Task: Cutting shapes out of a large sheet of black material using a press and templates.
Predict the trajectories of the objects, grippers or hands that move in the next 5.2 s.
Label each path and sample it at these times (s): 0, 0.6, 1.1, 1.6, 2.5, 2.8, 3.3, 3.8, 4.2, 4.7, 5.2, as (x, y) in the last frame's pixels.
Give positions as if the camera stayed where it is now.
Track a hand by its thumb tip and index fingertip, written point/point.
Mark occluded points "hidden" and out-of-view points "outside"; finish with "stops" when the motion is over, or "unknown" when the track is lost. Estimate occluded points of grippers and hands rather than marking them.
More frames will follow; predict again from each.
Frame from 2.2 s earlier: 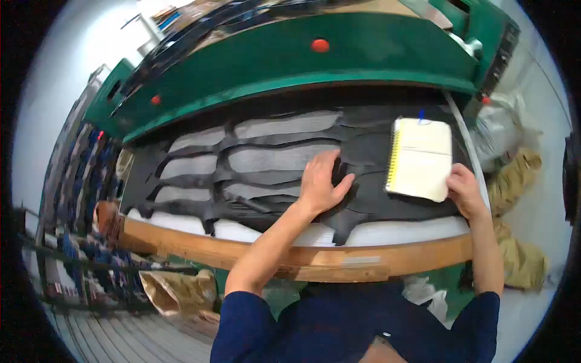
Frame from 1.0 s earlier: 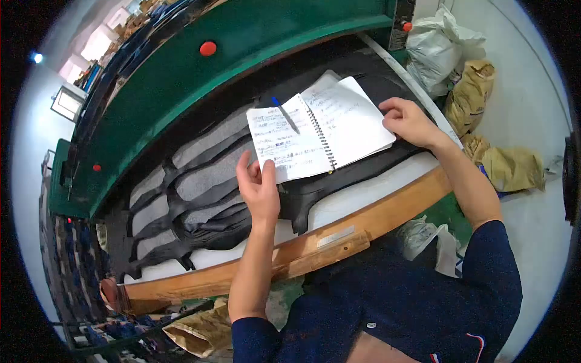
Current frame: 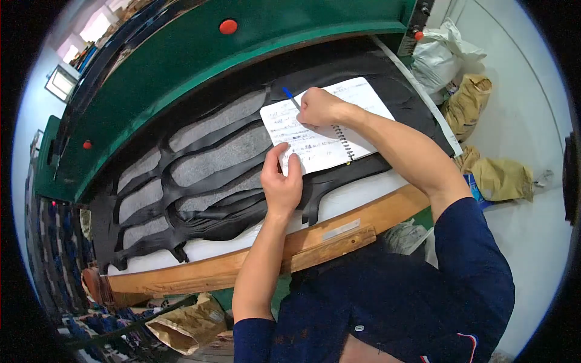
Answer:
spiral notebook: (332, 130) (332, 129) (330, 128) (329, 127) (329, 128) (329, 128) (330, 127) (321, 118) (331, 133) (331, 133) (327, 117)
blue-capped pen: (295, 103) (348, 66) (391, 103) (385, 107) (387, 116) (386, 115) (392, 101) (335, 97) (311, 99) (306, 92) (298, 78)
left hand: (293, 156)/(286, 146) (292, 161)/(284, 150) (290, 163)/(283, 151) (290, 162)/(283, 150) (290, 162)/(283, 150) (291, 162)/(284, 150) (287, 158)/(273, 141) (274, 106)/(277, 110) (292, 123)/(291, 118) (296, 130)/(296, 119) (279, 121)/(280, 108)
right hand: (301, 120)/(310, 118) (327, 77)/(329, 83) (367, 110)/(372, 110) (365, 112)/(370, 113) (362, 120)/(368, 120) (362, 120)/(367, 120) (368, 105)/(371, 105) (338, 130)/(331, 118) (314, 118)/(315, 108) (315, 110)/(316, 101) (367, 84)/(366, 82)

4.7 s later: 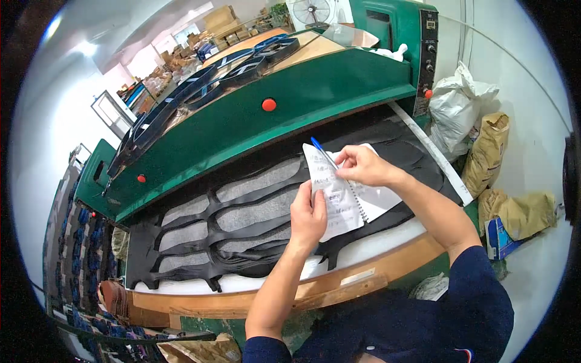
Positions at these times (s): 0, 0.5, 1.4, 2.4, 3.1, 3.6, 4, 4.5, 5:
spiral notebook: (349, 193) (343, 181) (357, 66) hidden (318, 33) stops
blue-capped pen: (330, 161) (324, 149) (353, 26) hidden hidden hidden hidden hidden hidden
stack of black cut pieces: hidden hidden (381, 206) (381, 206) (381, 206) (390, 198) (388, 196) (413, 168) (527, 222)
left hand: (321, 191)/(321, 183) (307, 184)/(308, 174) (314, 230)/(308, 218) (331, 224)/(320, 224) (323, 210)/(313, 217) (328, 211)/(321, 207) (324, 212)/(320, 206) (326, 214)/(321, 208) (337, 212)/(337, 195)
right hand: (337, 175)/(338, 167) (382, 149)/(383, 147) (385, 53)/(373, 53) (381, 200)/(378, 194) (358, 227)/(357, 212) (343, 230)/(349, 203) (345, 229)/(346, 198) (410, 164)/(417, 155) (548, 215)/(549, 206)

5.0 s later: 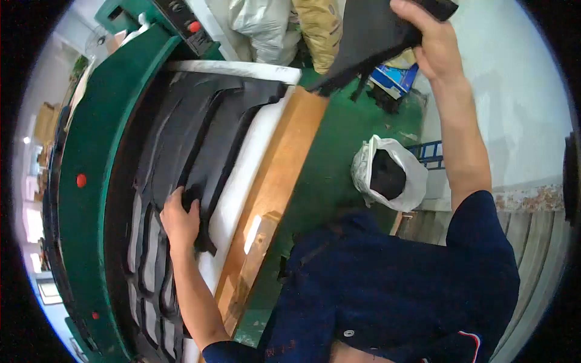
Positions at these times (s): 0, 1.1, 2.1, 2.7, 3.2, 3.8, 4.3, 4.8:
stack of black cut pieces: (377, 36) (400, 160) hidden hidden hidden hidden hidden hidden
black cut piece: (216, 145) (216, 145) (241, 154) (415, 63) (392, 170) hidden hidden hidden
left hand: (192, 202)/(180, 190) (218, 114)/(210, 106) (222, 180)/(210, 170) (218, 182)/(208, 176) (180, 201)/(168, 197) (166, 196)/(166, 200) (168, 180)/(174, 187) (155, 185)/(167, 184)
right hand: (402, 7)/outside (363, 175)/(359, 168) (248, 187)/(261, 189) (412, 77)/(412, 86) (407, 169)/(410, 171) (354, 91)/(351, 91) (187, 149)/(184, 144) (169, 184)/(159, 174)

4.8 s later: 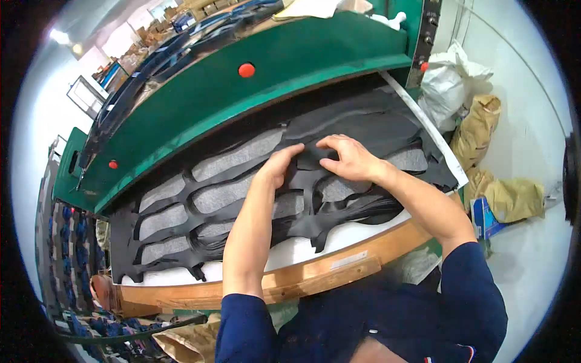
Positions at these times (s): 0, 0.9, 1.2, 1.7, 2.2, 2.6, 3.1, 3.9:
stack of black cut pieces: (368, 138) (363, 140) (368, 132) (463, 128) (484, 282) (446, 299) (427, 288) (427, 288)
left hand: (302, 144)/(308, 152) (284, 151)/(289, 157) (292, 152)/(292, 157) (292, 151)/(293, 153) (274, 150)/(278, 148) (268, 148)/(268, 149) (264, 143)/(260, 143) (292, 119)/(289, 126)
right hand: (326, 162)/(323, 145) (324, 161)/(319, 145) (340, 142)/(349, 124) (533, 140)/(530, 135) (495, 283)/(498, 281) (449, 301)/(452, 305) (450, 277)/(448, 277) (405, 143)/(404, 136)

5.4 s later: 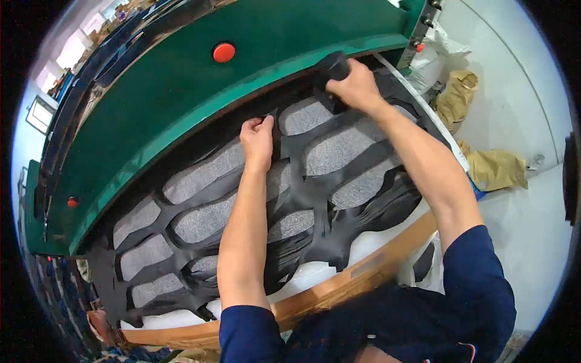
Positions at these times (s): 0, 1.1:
stack of black cut pieces: (338, 80) (443, 274)
left hand: (268, 117)/(261, 120) (221, 119)/(217, 115)
right hand: (331, 82)/(339, 69) (453, 275)/(456, 276)

